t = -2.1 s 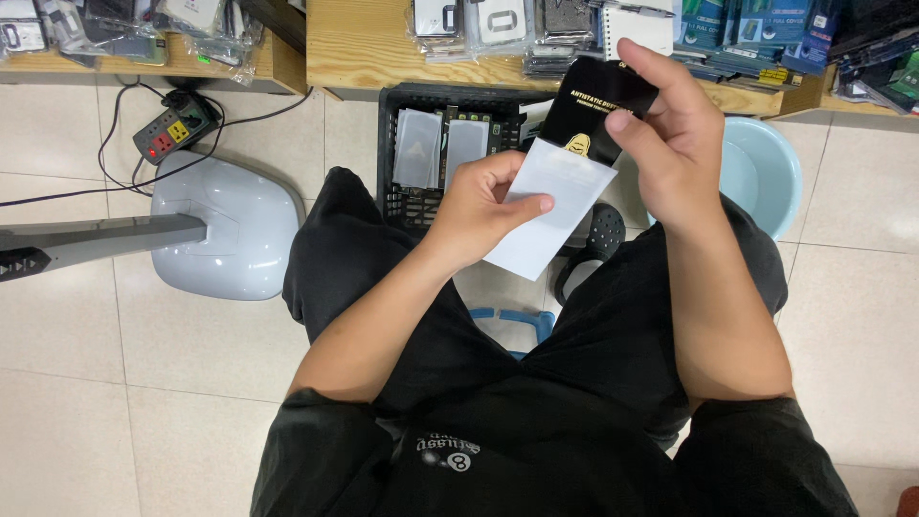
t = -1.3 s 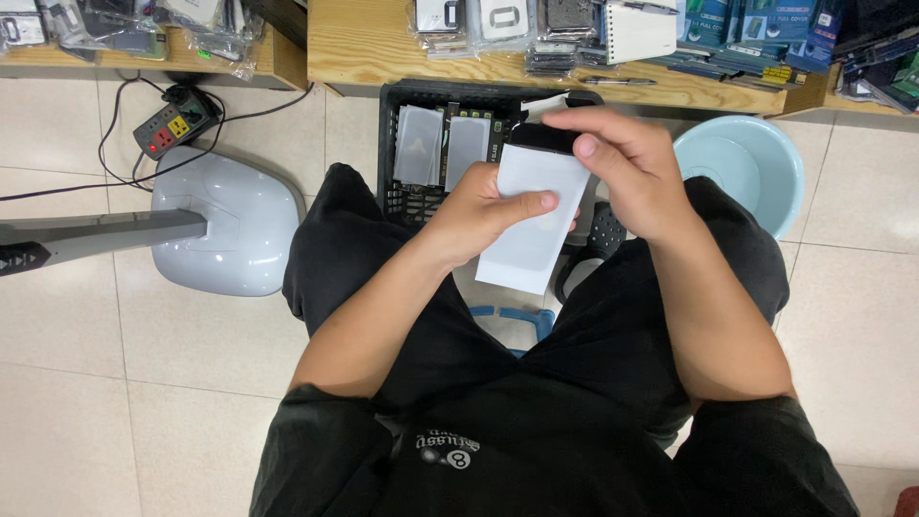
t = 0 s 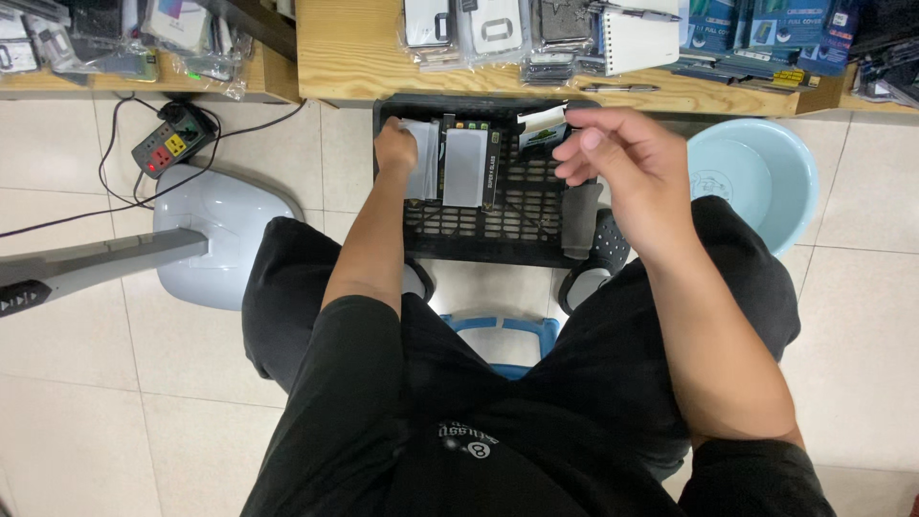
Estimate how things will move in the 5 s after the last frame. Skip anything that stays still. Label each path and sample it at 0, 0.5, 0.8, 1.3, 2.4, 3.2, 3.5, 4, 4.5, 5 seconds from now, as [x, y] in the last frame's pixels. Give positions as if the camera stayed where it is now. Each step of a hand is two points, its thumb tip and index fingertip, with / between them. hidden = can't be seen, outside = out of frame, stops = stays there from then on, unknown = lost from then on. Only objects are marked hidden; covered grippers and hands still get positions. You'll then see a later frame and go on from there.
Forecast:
white paper sleeve: [464, 167] [464, 167] [464, 167] [467, 169] [461, 172] [559, 197] [569, 178] [587, 215] [567, 217] [565, 228]
left hand: [399, 131]/[401, 122] [439, 170]/[429, 146] [471, 173]/[444, 163] [466, 178]/[447, 175] [450, 170]/[433, 163] [524, 170]/[503, 158] [552, 205]/[543, 169] [556, 247]/[554, 247] [552, 253]/[553, 245] [549, 261]/[547, 257]
right hand: [584, 131]/[568, 117] [561, 147]/[544, 133] [561, 148]/[545, 136] [549, 166]/[536, 150] [551, 155]/[539, 140] [544, 156]/[532, 159] [572, 149]/[563, 153] [591, 169]/[587, 178] [570, 183]/[571, 192] [565, 193]/[568, 203]

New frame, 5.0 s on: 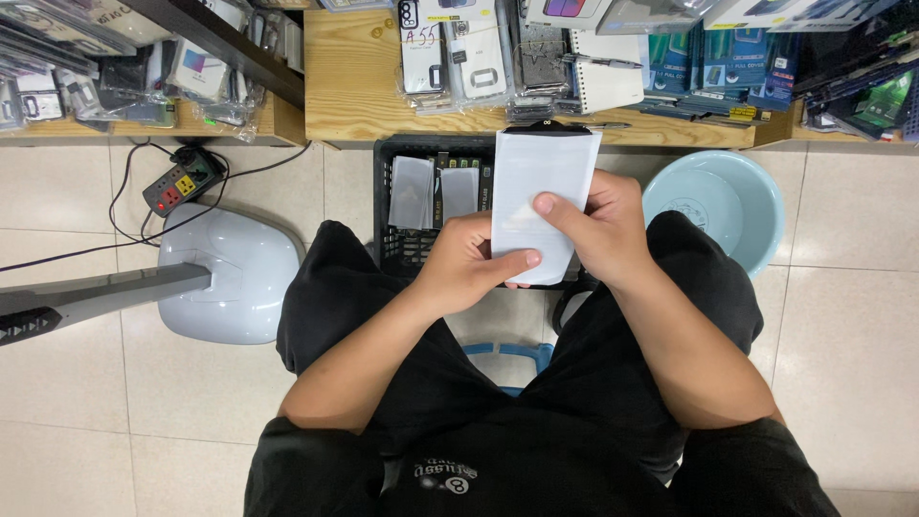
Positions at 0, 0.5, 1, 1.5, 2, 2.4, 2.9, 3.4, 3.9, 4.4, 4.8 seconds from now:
white paper sleeve: [541, 207] [519, 234] [535, 259] [555, 275] [554, 274] [565, 288] [565, 293] [537, 285] [521, 309] [517, 332] [520, 333]
black glass screen protector: [547, 129] [528, 176] [540, 189] [577, 195] [566, 193] [598, 198] [649, 157] [573, 199] [525, 231] [516, 252] [518, 253]
left hand: [534, 257]/[533, 254] [507, 242]/[531, 221] [528, 261]/[581, 251] [551, 280]/[598, 272] [556, 254]/[590, 244] [569, 279]/[596, 264] [570, 284]/[593, 284] [515, 217]/[582, 216] [484, 196]/[564, 208] stops
right hand: [546, 198]/[549, 208] [527, 217]/[531, 226] [569, 189]/[566, 196] [608, 155]/[610, 167] [582, 163]/[588, 181] [644, 122]/[652, 151] [717, 82]/[734, 130] [617, 120]/[622, 148] [550, 157]/[545, 176] [540, 181]/[532, 175] [543, 180]/[531, 170]

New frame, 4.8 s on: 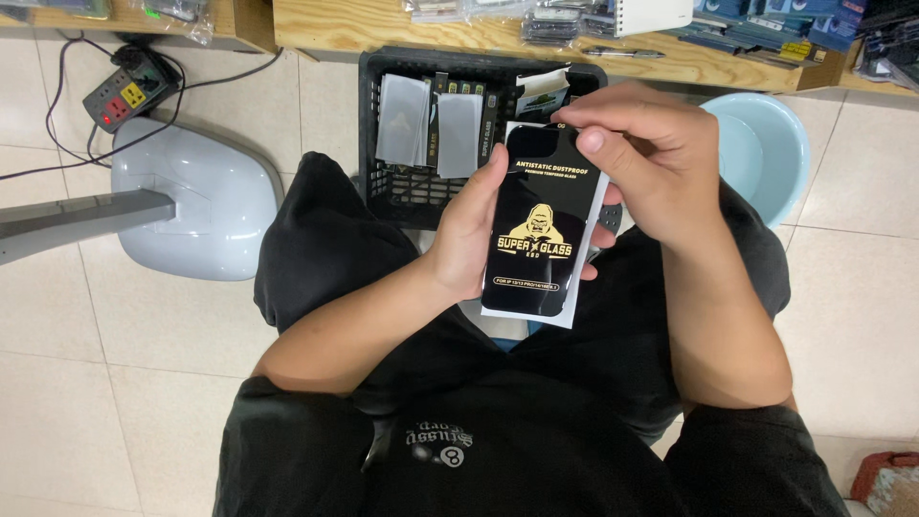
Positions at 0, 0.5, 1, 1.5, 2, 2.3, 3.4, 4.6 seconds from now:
white paper sleeve: [536, 316] [530, 306] [524, 294] [564, 287] [555, 292] [558, 286] [513, 276] [465, 268]
black glass screen protector: [540, 221] [529, 211] [517, 197] [535, 228] [531, 223] [535, 221] [516, 179] [507, 183]
left hand: [501, 147]/[600, 169] [496, 132]/[580, 153] [475, 140]/[548, 136] [493, 156]/[570, 121] [485, 154]/[576, 123] [488, 157]/[567, 144] [468, 115]/[522, 122] [452, 121]/[561, 127]
right hand: [584, 131]/[568, 115] [589, 137]/[572, 115] [554, 261]/[521, 156] [561, 261]/[526, 147] [539, 281]/[501, 169] [552, 240]/[549, 111] [561, 185]/[553, 97] [499, 299]/[467, 212]

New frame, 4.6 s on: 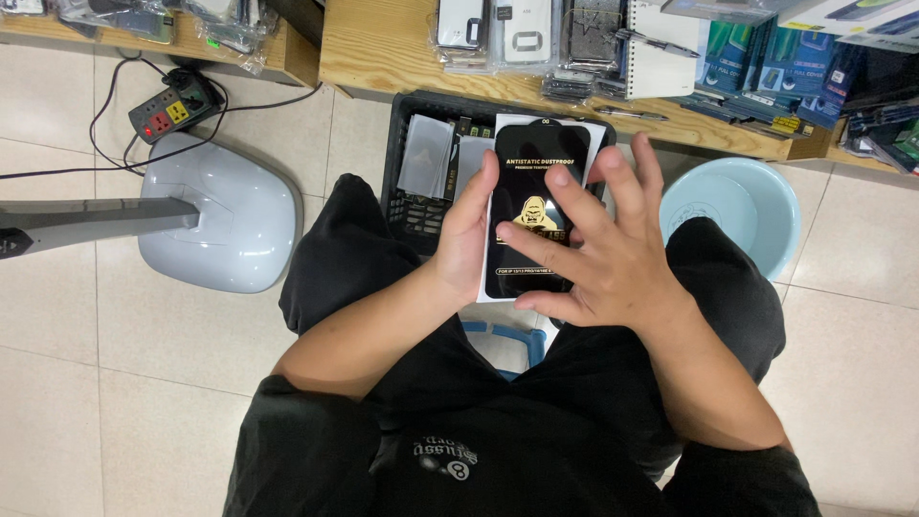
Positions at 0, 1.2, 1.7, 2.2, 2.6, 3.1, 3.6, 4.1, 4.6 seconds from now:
white paper sleeve: [491, 284] [481, 289] [466, 280] [472, 285] [482, 290] [496, 299] [503, 303] [506, 305] [504, 297]
black glass screen protector: [536, 211] [509, 199] [505, 197] [513, 203] [528, 216] [546, 233] [555, 239] [559, 235] [546, 223]
left hand: [493, 153]/[586, 166] [452, 140]/[507, 84] [440, 138]/[505, 80] [454, 144]/[533, 96] [474, 154]/[553, 113] [506, 174]/[582, 140] [517, 188]/[582, 166] [522, 188]/[583, 155] [505, 178]/[570, 146]
right hand: [522, 313]/[502, 231] [508, 344]/[481, 259] [505, 366]/[474, 301] [559, 304]/[533, 232] [555, 295]/[536, 213] [587, 257]/[588, 161] [579, 255]/[581, 154] [557, 271]/[547, 181] [596, 238]/[593, 147]

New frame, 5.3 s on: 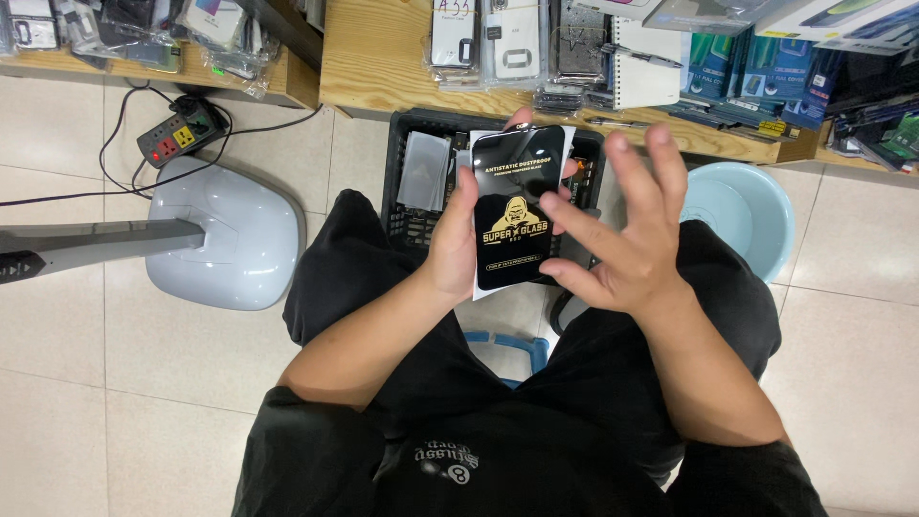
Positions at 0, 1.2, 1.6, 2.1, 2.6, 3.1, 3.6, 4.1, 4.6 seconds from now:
white paper sleeve: [480, 292] [443, 297] [409, 280] [426, 288] hidden [685, 260] [691, 254] [696, 242] [674, 262]
black glass screen protector: [515, 208] [504, 196] [483, 184] [508, 193] [553, 233] [690, 127] [678, 128] [676, 126] [600, 173]
left hand: [464, 168]/[525, 117] [448, 149]/[511, 98] [424, 131]/[491, 91] [455, 140]/[540, 125] [533, 185]/[585, 194] [576, 236]/[582, 220] [569, 239]/[578, 203] [566, 229]/[571, 202] [575, 228]/[574, 223]
right hand: [548, 273]/[541, 202] [508, 286]/[505, 206] [476, 341]/[451, 273] [556, 279]/[529, 214] [568, 202]/[594, 143] [765, 98]/[775, 90] [758, 100]/[768, 91] [758, 103]/[770, 91] [652, 128]/[668, 92]

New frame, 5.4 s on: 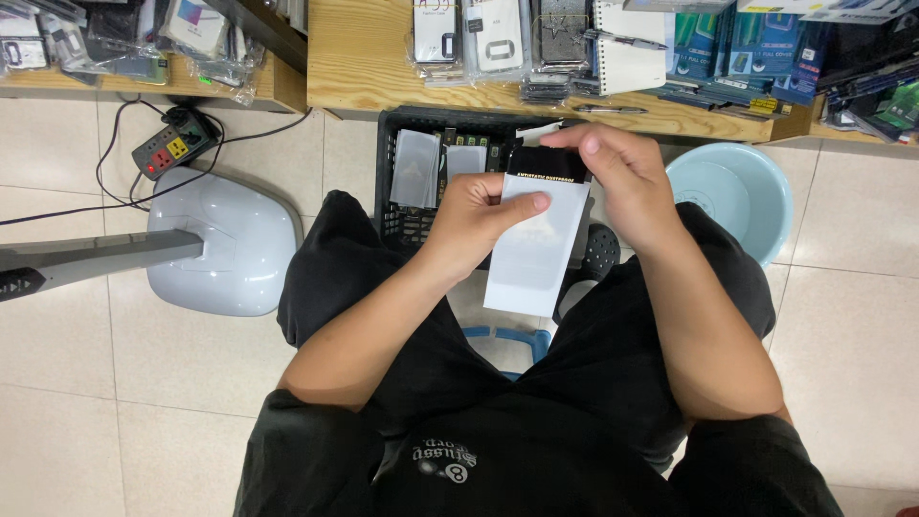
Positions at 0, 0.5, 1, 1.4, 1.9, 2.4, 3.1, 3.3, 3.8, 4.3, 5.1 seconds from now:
white paper sleeve: [534, 244] [511, 245] [466, 187] [418, 195] [415, 167] [411, 173] [411, 173] [411, 173] hidden hidden hidden
left hand: [547, 203]/[542, 199] [536, 192]/[532, 188] [482, 128]/[479, 130] [447, 101]/[449, 99] [344, 92]/[344, 72] [351, 96]/[359, 80] [388, 108]/[397, 94] [389, 113]/[397, 99] [398, 119]/[403, 106] [399, 118]/[404, 107] [412, 126]/[419, 111]
right hand: [578, 138]/[543, 135] [561, 155]/[527, 171] [520, 192]/[517, 190] [493, 180]/[492, 185] [451, 171]/[461, 181] [440, 172]/[463, 173] [447, 195]/[483, 174] [451, 197]/[487, 170] [459, 195]/[489, 174] [441, 194]/[476, 171] [463, 185]/[474, 179]

